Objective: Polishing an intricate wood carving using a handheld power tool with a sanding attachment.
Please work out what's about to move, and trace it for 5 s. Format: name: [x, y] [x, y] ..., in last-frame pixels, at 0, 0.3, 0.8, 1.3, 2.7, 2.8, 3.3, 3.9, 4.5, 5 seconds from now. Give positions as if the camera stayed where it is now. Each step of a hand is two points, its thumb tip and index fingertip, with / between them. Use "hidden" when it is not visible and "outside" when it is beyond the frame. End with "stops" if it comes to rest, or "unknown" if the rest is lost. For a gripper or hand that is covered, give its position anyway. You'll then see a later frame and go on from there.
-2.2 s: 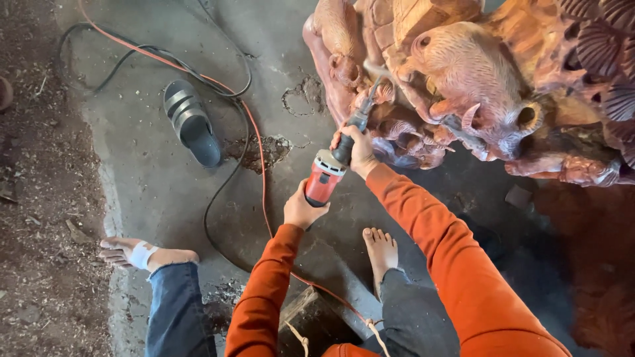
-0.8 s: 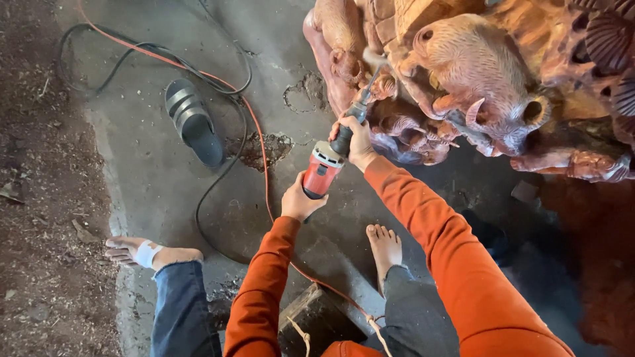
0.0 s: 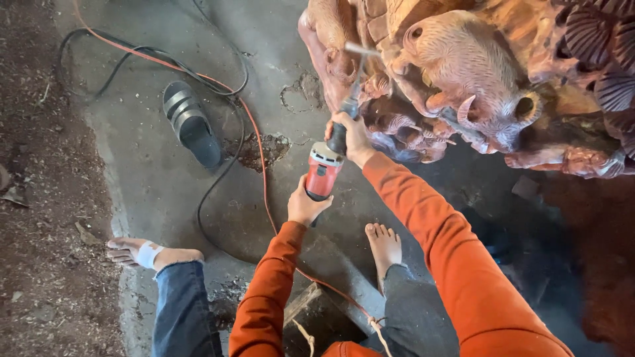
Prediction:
red die grinder with sanding disc: [326, 157] [323, 148] [330, 168] [335, 158] [326, 309] [326, 324] [360, 317] [372, 238] [374, 234] [376, 229]
left hand: [331, 198]/[314, 177] [327, 192]/[310, 171] [334, 210]/[316, 188] [343, 207]/[322, 182] [338, 336]/[317, 303] [335, 349]/[314, 313] outside/[341, 319] [367, 296]/[342, 259] [368, 288]/[341, 255] [369, 287]/[345, 253]
right hand: [334, 114]/[335, 124] [332, 104]/[331, 115] [339, 125]/[341, 134] [340, 109]/[343, 118] [329, 313]/[336, 311] [329, 340]/[336, 331] [382, 296]/[380, 294] [395, 194]/[392, 199] [398, 192]/[396, 200] [396, 187]/[392, 192]

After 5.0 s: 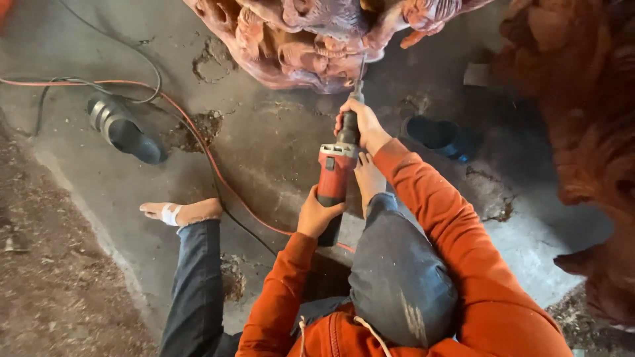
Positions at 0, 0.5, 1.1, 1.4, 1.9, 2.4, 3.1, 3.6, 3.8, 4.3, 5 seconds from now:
red die grinder with sanding disc: [339, 153] [338, 150] [339, 147] [338, 147] [332, 152] [341, 151] [329, 146] [320, 130] [317, 130] [315, 131] [314, 126]
left hand: [347, 205]/[325, 185] [347, 201]/[327, 183] [342, 205]/[324, 184] [337, 203]/[321, 183] [337, 203]/[320, 183] [343, 203]/[325, 182] [339, 198]/[316, 177] [329, 182]/[307, 167] [327, 184]/[305, 168] [327, 184]/[305, 171] [322, 181]/[295, 164]
right hand: [342, 107]/[342, 113] [340, 106]/[340, 113] [346, 102]/[343, 107] [348, 103]/[344, 108] [337, 111]/[338, 117] [347, 107]/[347, 113] [334, 97]/[335, 105] [327, 80]/[326, 88] [323, 81]/[322, 89] [317, 80]/[317, 88] [320, 69]/[320, 76]

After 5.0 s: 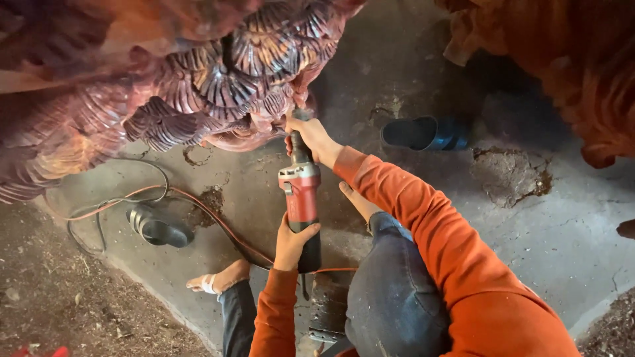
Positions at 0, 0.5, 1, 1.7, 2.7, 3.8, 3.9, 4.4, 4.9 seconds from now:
red die grinder with sanding disc: [300, 176] [298, 181] [302, 174] [303, 175] [305, 181] [362, 150] [377, 145] [361, 150] [369, 135]
left hand: [323, 223]/[301, 210] [323, 231]/[299, 214] [326, 226]/[304, 209] [328, 223]/[307, 209] [334, 229]/[313, 215] [389, 187]/[374, 185] [401, 187]/[386, 182] [386, 190]/[368, 185] [390, 179]/[374, 172]
right hand: [284, 128]/[288, 132] [282, 133]/[286, 138] [289, 123]/[294, 129] [287, 129]/[291, 133] [288, 138]/[292, 142] [352, 114]/[351, 120] [369, 105]/[368, 109] [350, 115]/[353, 117] [360, 95]/[360, 101]

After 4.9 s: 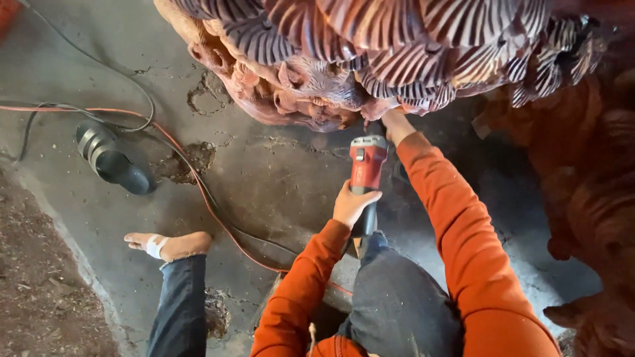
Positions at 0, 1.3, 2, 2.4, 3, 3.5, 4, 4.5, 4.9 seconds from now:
red die grinder with sanding disc: [369, 147] [362, 151] [359, 150] [367, 182] [513, 259] [457, 244] [455, 239] [467, 241] [529, 278]
left hand: [384, 194]/[364, 183] [378, 203]/[359, 190] [368, 204]/[350, 187] [372, 241]/[350, 213] [476, 318]/[452, 259] [376, 293]/[360, 233] [393, 271]/[367, 212] [438, 271]/[414, 221] [502, 289]/[473, 240]
right hand: [369, 106]/[367, 112] [359, 110]/[363, 109] [363, 105]/[366, 107] [376, 132]/[371, 147] outside/[629, 185] [634, 197]/outside outside/[627, 208] [599, 206]/[573, 215] outside

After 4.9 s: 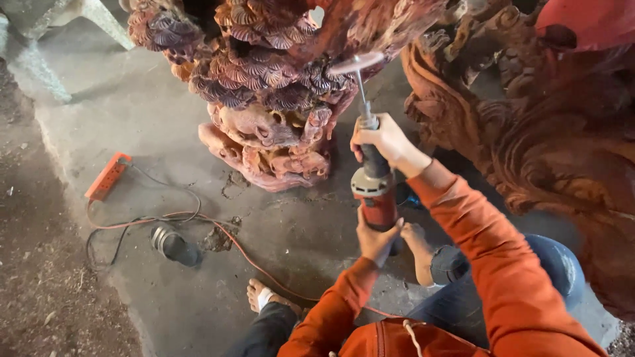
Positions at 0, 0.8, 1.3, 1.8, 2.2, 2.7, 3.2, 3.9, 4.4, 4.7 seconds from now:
red die grinder with sanding disc: [373, 185] [377, 182] [376, 176] [375, 167] [375, 162] [370, 155] [365, 150] [369, 154] [372, 148] [378, 155]
left hand: [403, 222]/[374, 202] [413, 214]/[385, 195] [415, 211]/[386, 193] [412, 206]/[382, 184] [411, 206]/[381, 182] [406, 200]/[377, 178] [405, 195]/[376, 173] [410, 199]/[381, 177] [403, 200]/[372, 171] [406, 205]/[377, 176]
right hand: [353, 140]/[356, 148] [343, 142]/[350, 150] [342, 135]/[348, 141] [345, 118]/[349, 126] [346, 104]/[351, 116] [337, 92]/[345, 105] [329, 92]/[337, 104] [337, 93]/[344, 102] [348, 75]/[353, 89] [360, 88]/[364, 101]

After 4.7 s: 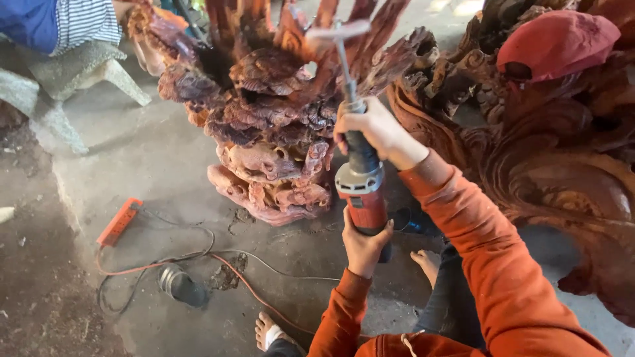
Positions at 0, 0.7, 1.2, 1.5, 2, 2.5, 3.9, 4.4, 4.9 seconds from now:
red die grinder with sanding disc: [359, 180] [331, 149] [301, 120] [295, 112] [291, 119] [324, 122] [331, 142] [303, 212] [302, 217]
left hand: [392, 225]/[364, 201] [306, 217]/[276, 187] [262, 201]/[242, 171] [256, 198]/[228, 165] [258, 193]/[236, 170] [303, 183]/[285, 158] [315, 207]/[292, 183] [325, 264]/[295, 244] [335, 259]/[303, 246]
right hand: [336, 126]/[341, 136] [374, 89]/[376, 95] [341, 71]/[340, 73] [337, 61]/[333, 62] [330, 70]/[325, 75] [352, 83]/[348, 86] [359, 93]/[357, 94] [295, 150]/[299, 159] [279, 160]/[285, 169]

